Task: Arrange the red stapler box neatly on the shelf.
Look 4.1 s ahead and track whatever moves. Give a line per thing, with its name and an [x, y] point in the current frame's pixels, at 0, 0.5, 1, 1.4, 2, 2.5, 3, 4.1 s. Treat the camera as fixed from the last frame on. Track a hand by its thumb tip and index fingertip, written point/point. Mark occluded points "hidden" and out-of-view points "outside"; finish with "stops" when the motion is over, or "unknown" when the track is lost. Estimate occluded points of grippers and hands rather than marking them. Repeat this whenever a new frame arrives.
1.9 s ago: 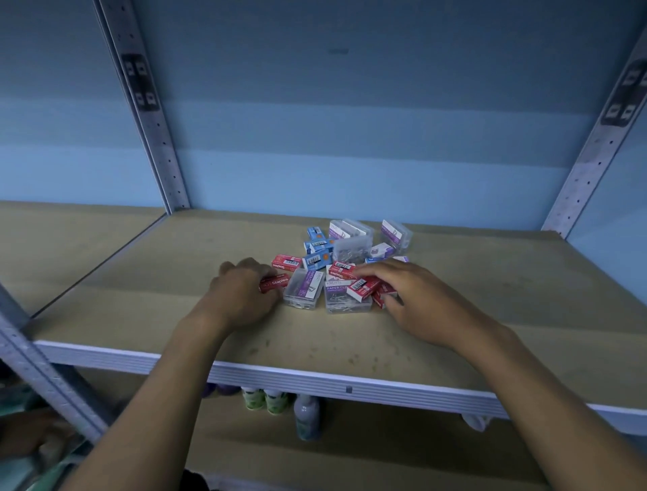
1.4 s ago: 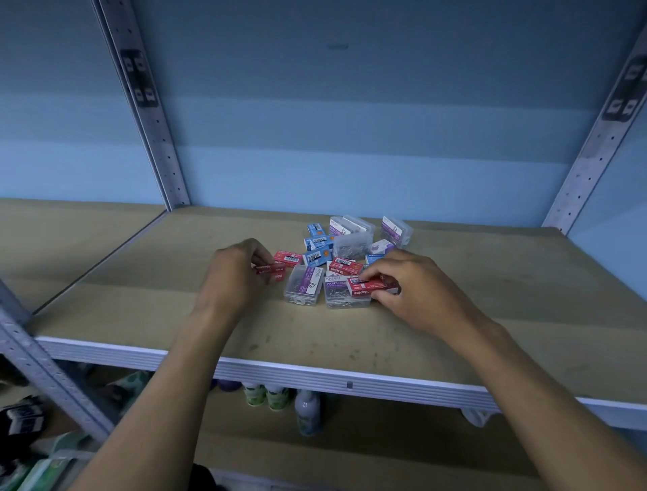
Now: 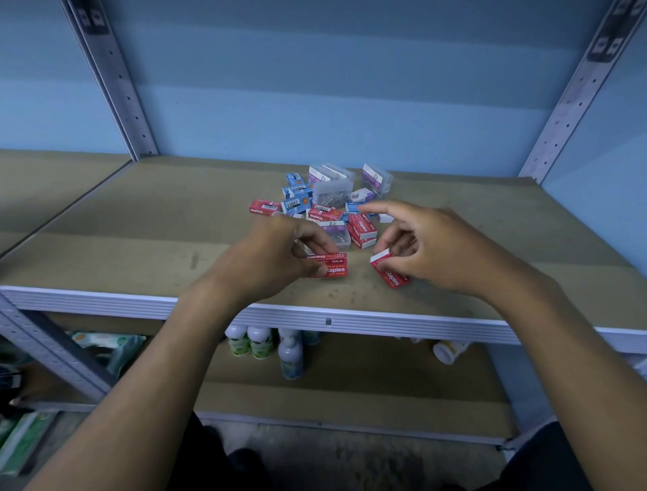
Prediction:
red staples box: [329, 265] [328, 273] [330, 275] [347, 267] [426, 273] [449, 284] [453, 292] [431, 293]
red staples box: [389, 269] [372, 274] [379, 278] [391, 274] [484, 279] [506, 290] [508, 298] hidden
left hand: [326, 269]/[333, 252] [324, 277]/[336, 261] [329, 268]/[336, 255] [352, 269]/[356, 260] [429, 274]/[431, 265] [453, 285]/[456, 275] [458, 284]/[456, 270] [320, 250]/[318, 222]
right hand: [378, 261]/[356, 208] [359, 282]/[344, 219] [376, 271]/[370, 263] [389, 267]/[378, 262] [475, 273]/[466, 265] [496, 283]/[488, 278] [494, 287]/[485, 276] [357, 252]/[344, 223]

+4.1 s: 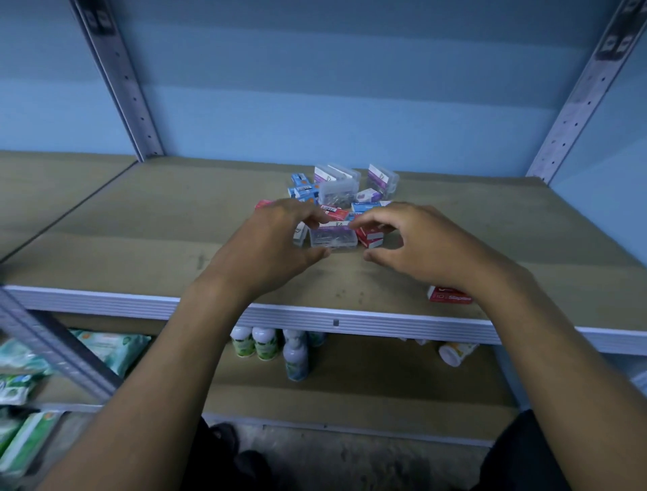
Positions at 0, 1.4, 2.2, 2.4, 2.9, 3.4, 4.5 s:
clear paper clip box: [300, 233] [293, 231] [286, 243] [286, 246] [271, 255] [269, 256] [202, 261]
clear paper clip box: [333, 235] [334, 236] [344, 248] [344, 252] [346, 255] [345, 255] [272, 265]
left hand: [326, 250]/[325, 221] [316, 266]/[297, 211] [294, 249]/[281, 219] [298, 252]/[280, 221] [278, 266]/[285, 231] [274, 257]/[279, 235] [196, 259]/[208, 237]
right hand: [364, 252]/[350, 223] [339, 265]/[333, 215] [352, 275]/[342, 229] [347, 272]/[350, 233] [346, 273]/[334, 238] [342, 256]/[334, 243] [268, 263]/[260, 241]

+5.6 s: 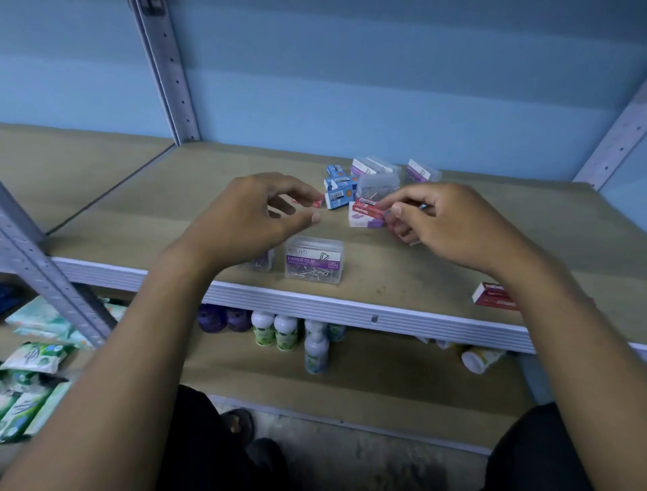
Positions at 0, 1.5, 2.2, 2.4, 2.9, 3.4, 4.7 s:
red staples box: [369, 209] [373, 210] [377, 206] [378, 203] [375, 244] [374, 252] [370, 240]
red staples box: hidden [408, 225] [410, 222] [418, 227] [422, 254] [422, 260] [422, 260]
left hand: [318, 214]/[323, 198] [377, 220]/[383, 201] [379, 202]/[381, 204] [377, 194]/[381, 195] [374, 228]/[385, 230] [377, 248]/[391, 236] [356, 237]/[363, 226]
right hand: [392, 206]/[374, 208] [398, 218]/[404, 206] [416, 223]/[412, 215] [423, 224]/[418, 218] [429, 250]/[422, 243] [422, 250]/[420, 248] [421, 252]/[412, 246]

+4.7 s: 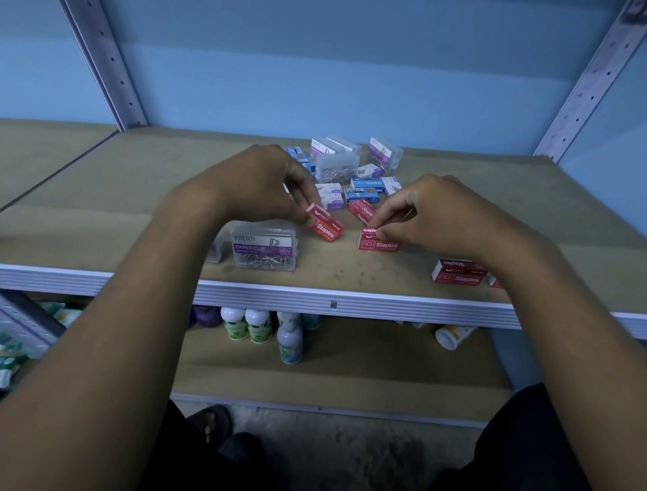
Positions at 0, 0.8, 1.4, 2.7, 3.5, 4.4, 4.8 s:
red staples box: [325, 223] [318, 231] [373, 220] [446, 250] [441, 254] stops
red staples box: [378, 240] [378, 240] [428, 232] [526, 256] [521, 250] stops
left hand: [309, 220]/[317, 208] [320, 229]/[334, 222] [379, 217]/[393, 207] [468, 250]/[478, 240] [361, 193]/[364, 178] [277, 187]/[286, 167] [273, 198]/[282, 173]
right hand: [378, 232]/[369, 226] [376, 230]/[368, 223] [417, 225]/[411, 219] [502, 244]/[494, 240] [441, 208]/[429, 202] [367, 207]/[361, 188] [360, 209]/[354, 196]

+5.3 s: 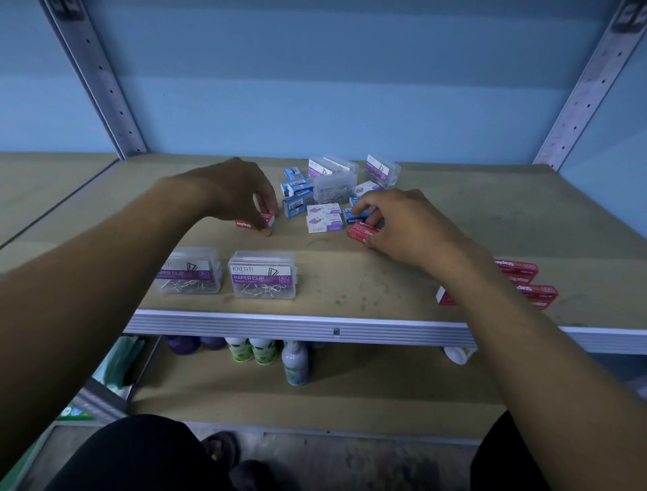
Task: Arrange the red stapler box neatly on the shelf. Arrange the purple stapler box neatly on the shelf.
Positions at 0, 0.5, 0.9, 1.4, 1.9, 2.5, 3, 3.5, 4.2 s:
red staples box: [256, 222] [295, 235] [314, 244] [313, 241] [314, 241] [347, 226] [418, 229] [442, 243] [435, 252]
red staples box: [363, 233] [364, 240] [369, 243] [367, 243] [368, 244] [404, 226] [482, 230] [500, 245] [501, 253]
left hand: [272, 228]/[278, 213] [294, 241]/[317, 235] [321, 238]/[341, 240] [314, 229]/[331, 232] [324, 233]/[331, 224] [349, 217]/[359, 212] [422, 219]/[433, 215] [457, 236]/[460, 230] [439, 216]/[443, 215]
right hand: [356, 234]/[352, 212] [373, 246]/[350, 228] [379, 241]/[349, 231] [377, 244]/[354, 233] [368, 237]/[358, 232] [409, 218]/[395, 212] [478, 223]/[469, 213] [497, 237]/[488, 233] [489, 223]/[480, 219]

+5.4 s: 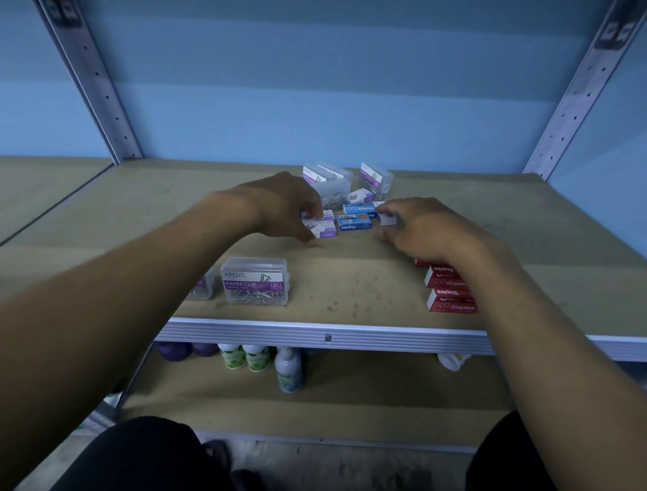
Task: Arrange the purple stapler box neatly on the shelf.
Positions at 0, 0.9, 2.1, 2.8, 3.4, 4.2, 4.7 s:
purple and white staples box: [320, 230] [322, 239] [337, 231] [321, 240] [327, 233] [330, 288] [330, 288]
purple and white staples box: [386, 214] [393, 230] [382, 238] [375, 242] [378, 240] [389, 287] [389, 289]
left hand: [318, 238]/[319, 217] [327, 242]/[326, 222] [341, 234]/[330, 223] [329, 239]/[333, 225] [334, 231]/[339, 217] [339, 282]/[346, 269] [348, 261]/[343, 260]
right hand: [378, 227]/[373, 210] [406, 227]/[403, 231] [393, 234]/[374, 229] [376, 236]/[365, 226] [377, 240]/[366, 232] [381, 285]/[381, 276] [368, 259]/[371, 241]

